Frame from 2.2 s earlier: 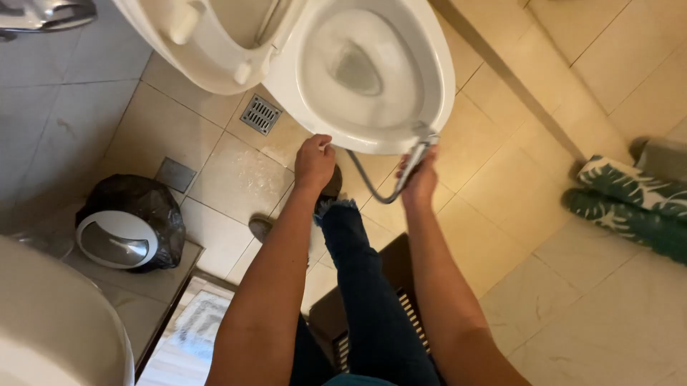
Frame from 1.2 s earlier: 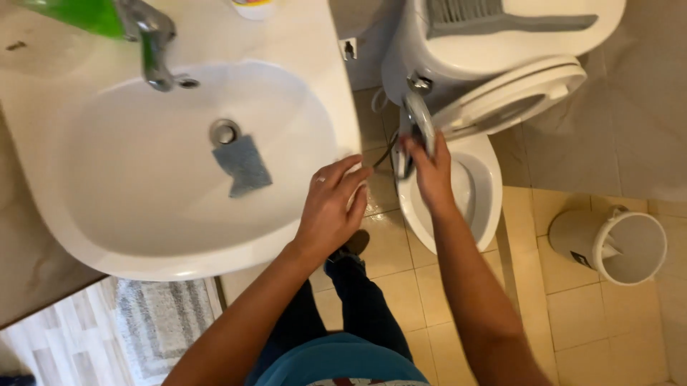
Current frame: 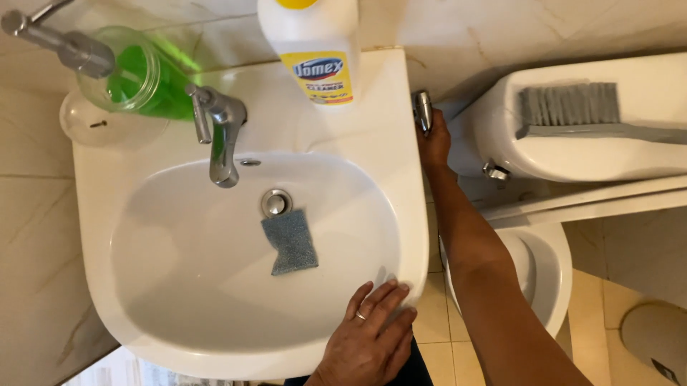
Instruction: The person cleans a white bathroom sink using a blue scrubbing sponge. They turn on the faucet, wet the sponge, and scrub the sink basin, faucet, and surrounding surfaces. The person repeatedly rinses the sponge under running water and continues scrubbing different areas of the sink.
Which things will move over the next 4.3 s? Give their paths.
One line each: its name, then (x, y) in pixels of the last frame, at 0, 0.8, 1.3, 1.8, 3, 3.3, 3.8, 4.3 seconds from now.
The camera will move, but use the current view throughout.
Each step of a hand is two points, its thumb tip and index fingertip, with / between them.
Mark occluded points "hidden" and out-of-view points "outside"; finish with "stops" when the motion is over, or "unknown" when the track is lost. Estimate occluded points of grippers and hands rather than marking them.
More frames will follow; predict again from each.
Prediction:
blue scrubbing sponge: (290, 241) (290, 241) (290, 241) (290, 241) (290, 241) (290, 241) (232, 252) (311, 192)
chrome faucet lever: (200, 115) (200, 115) (200, 115) (200, 115) (198, 116) (212, 116) (213, 107) (213, 107)
left hand: (411, 332)/(414, 313) (405, 331)/(408, 315) (406, 327)/(408, 312) (387, 335)/(387, 321) (239, 209)/(250, 212) (250, 185)/(254, 190) (154, 274)/(160, 264) (165, 282)/(165, 274)
right hand: (416, 123)/(423, 113) (421, 136)/(426, 123) (421, 133)/(433, 121) (456, 194)/(486, 190) (208, 118)/(205, 97) (235, 134)/(236, 113) (212, 300)/(220, 266) (294, 229)/(293, 193)

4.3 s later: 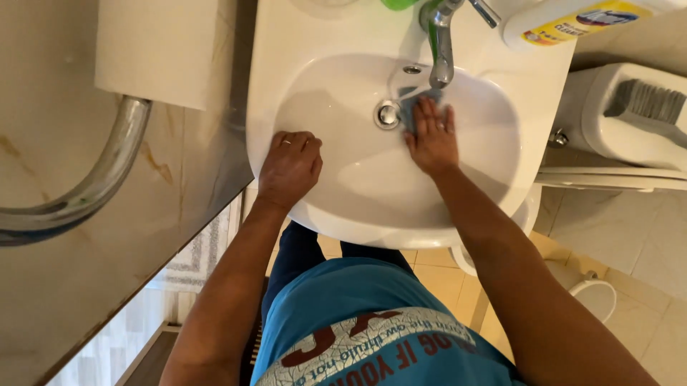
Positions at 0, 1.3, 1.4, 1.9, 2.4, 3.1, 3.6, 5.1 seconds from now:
blue scrubbing sponge: (418, 107) (391, 100) (390, 101) (400, 103) (389, 98) (410, 141) (523, 125) (341, 45)
left hand: (316, 151)/(319, 145) (315, 151)/(314, 149) (314, 150)/(313, 148) (315, 150)/(312, 152) (314, 151)/(312, 150) (411, 103)/(412, 95) (431, 93)/(438, 87) (350, 116)/(359, 103)
right hand: (400, 136)/(411, 104) (413, 80)/(404, 82) (409, 75)/(402, 81) (427, 75)/(408, 96) (413, 72)/(393, 68) (422, 127)/(409, 151) (503, 145)/(527, 116) (335, 78)/(331, 42)

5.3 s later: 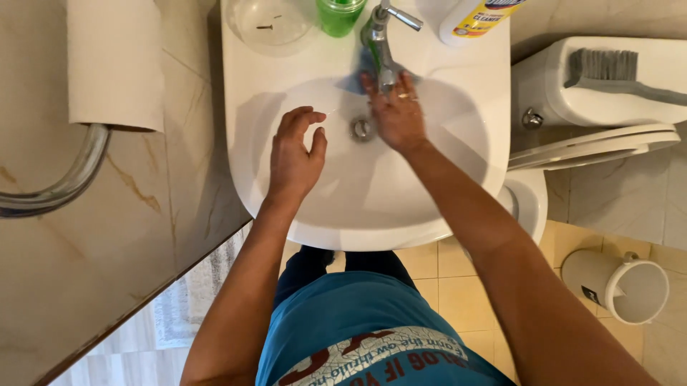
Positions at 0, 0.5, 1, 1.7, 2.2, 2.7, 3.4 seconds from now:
blue scrubbing sponge: (371, 77) (411, 59) (439, 133) (319, 173) (342, 97) (388, 130) (405, 144)
chrome faucet lever: (403, 16) (403, 16) (403, 16) (403, 16) (402, 18) (399, 14) (374, 8)
left hand: (318, 131)/(323, 117) (389, 93)/(390, 90) (382, 91)/(384, 89) (307, 105)/(312, 95) (410, 56)/(420, 23) (420, 55)/(415, 22) (413, 57)/(401, 34)
right hand: (370, 100)/(363, 79) (411, 79)/(404, 61) (447, 148)/(442, 131) (327, 126)/(325, 123) (375, 94)/(369, 98) (396, 105)/(391, 118) (416, 123)/(415, 145)

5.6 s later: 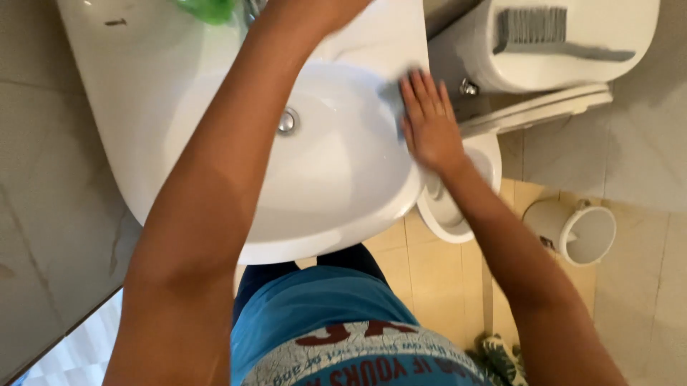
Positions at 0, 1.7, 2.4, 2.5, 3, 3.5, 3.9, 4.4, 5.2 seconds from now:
blue scrubbing sponge: (399, 96) (280, 124) (272, 113) (270, 113) (262, 128) (273, 122) (313, 131) (258, 109) (255, 112)
right hand: (399, 119)/(399, 84) (275, 91)/(267, 98) (276, 86)/(264, 86) (279, 85)/(263, 86) (264, 103)/(265, 113) (258, 107)/(254, 93) (318, 90)/(317, 122) (278, 96)/(250, 89) (267, 99)/(255, 110)

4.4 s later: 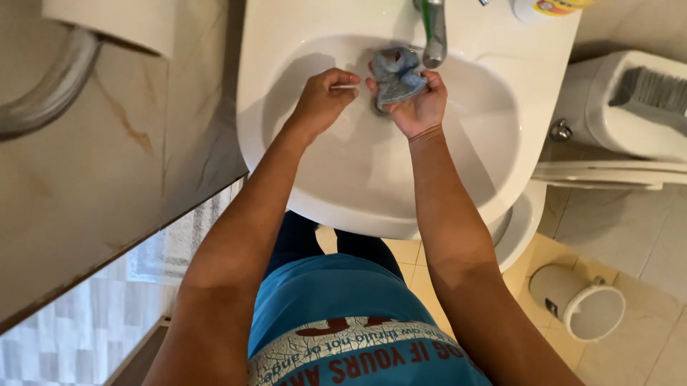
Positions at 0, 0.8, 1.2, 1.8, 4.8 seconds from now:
blue scrubbing sponge: (396, 76) (385, 79) (392, 83) (403, 91) (319, 194)
left hand: (354, 92)/(361, 83) (362, 107)/(365, 98) (361, 97)/(366, 88) (372, 94)/(380, 86) unknown
right hand: (421, 71)/(398, 55) (402, 71)/(385, 78) (393, 69)/(393, 65) (415, 54)/(405, 76) (331, 212)/(320, 187)

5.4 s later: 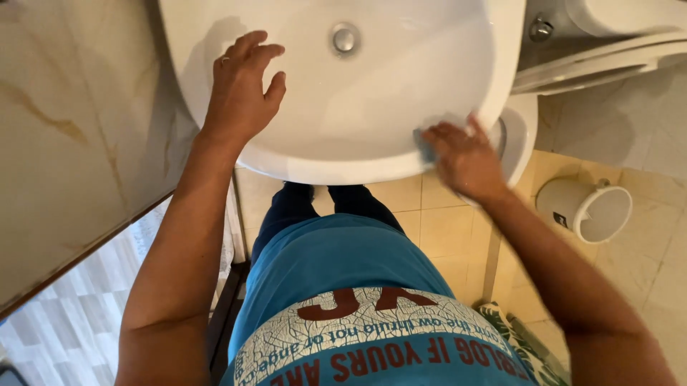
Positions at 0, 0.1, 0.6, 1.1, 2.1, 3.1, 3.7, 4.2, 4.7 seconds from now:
blue scrubbing sponge: (428, 145) (437, 123) (293, 141) (243, 43) (244, 93) (360, 73) (371, 11) (363, 10) (374, 47)
left hand: (277, 76)/(280, 52) (265, 77)/(265, 52) (250, 84)/(249, 65) (248, 84)/(242, 62) (246, 93)/(232, 57) (255, 85)/(249, 71) (255, 87)/(251, 78) (260, 87)/(253, 84) (261, 87)/(255, 86)
right hand: (443, 153)/(428, 127) (448, 130)/(431, 115) (298, 146)/(295, 130) (241, 82)/(246, 32) (239, 111)/(234, 83) (374, 79)/(369, 55) (362, 6)/outside outside/(359, 17) (375, 22)/(377, 48)

